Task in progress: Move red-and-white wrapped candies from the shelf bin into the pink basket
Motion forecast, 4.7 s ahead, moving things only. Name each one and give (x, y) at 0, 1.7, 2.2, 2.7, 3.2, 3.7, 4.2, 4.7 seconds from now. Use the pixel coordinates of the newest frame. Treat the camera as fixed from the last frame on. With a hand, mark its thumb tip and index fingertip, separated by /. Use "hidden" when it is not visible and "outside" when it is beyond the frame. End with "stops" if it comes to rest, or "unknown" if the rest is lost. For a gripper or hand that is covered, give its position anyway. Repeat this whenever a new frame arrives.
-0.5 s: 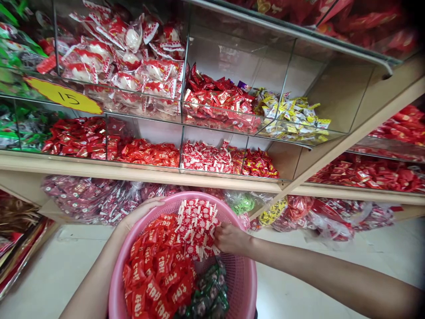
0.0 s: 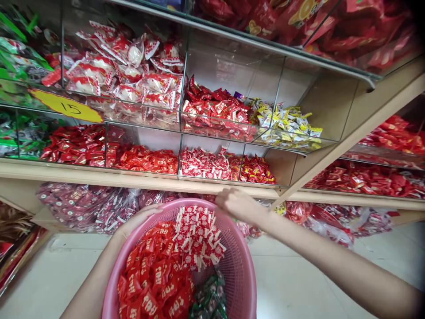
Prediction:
red-and-white wrapped candy: hidden hidden hidden hidden hidden (210, 170) (212, 176) (215, 235)
right hand: (218, 206)/(222, 207) (224, 230)/(223, 234) (218, 244)/(216, 245) (223, 245)/(217, 246) (221, 175)/(220, 178) (211, 177)/(208, 173) (212, 180)/(212, 178) (222, 240)/(221, 242)

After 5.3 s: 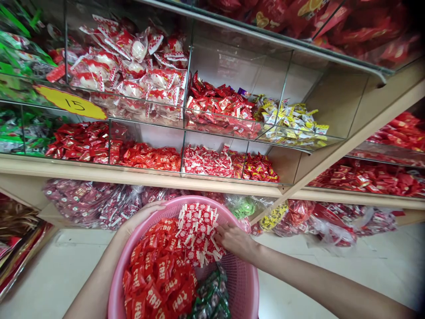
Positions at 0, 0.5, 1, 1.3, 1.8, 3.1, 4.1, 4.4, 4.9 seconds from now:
pink plastic basket: (183, 266) (184, 261) (184, 256) (184, 258) (183, 262) (183, 257) (186, 240) (185, 243) (183, 256)
red-and-white wrapped candy: hidden hidden hidden hidden (227, 166) (215, 225) hidden hidden hidden
right hand: (223, 239)/(219, 239) (226, 238)/(222, 240) (232, 169)/(227, 172) (230, 174)/(228, 176) (230, 168)/(229, 170) (220, 232)/(219, 236) (229, 196)/(224, 192) (215, 170)/(217, 173) (217, 174)/(217, 172)

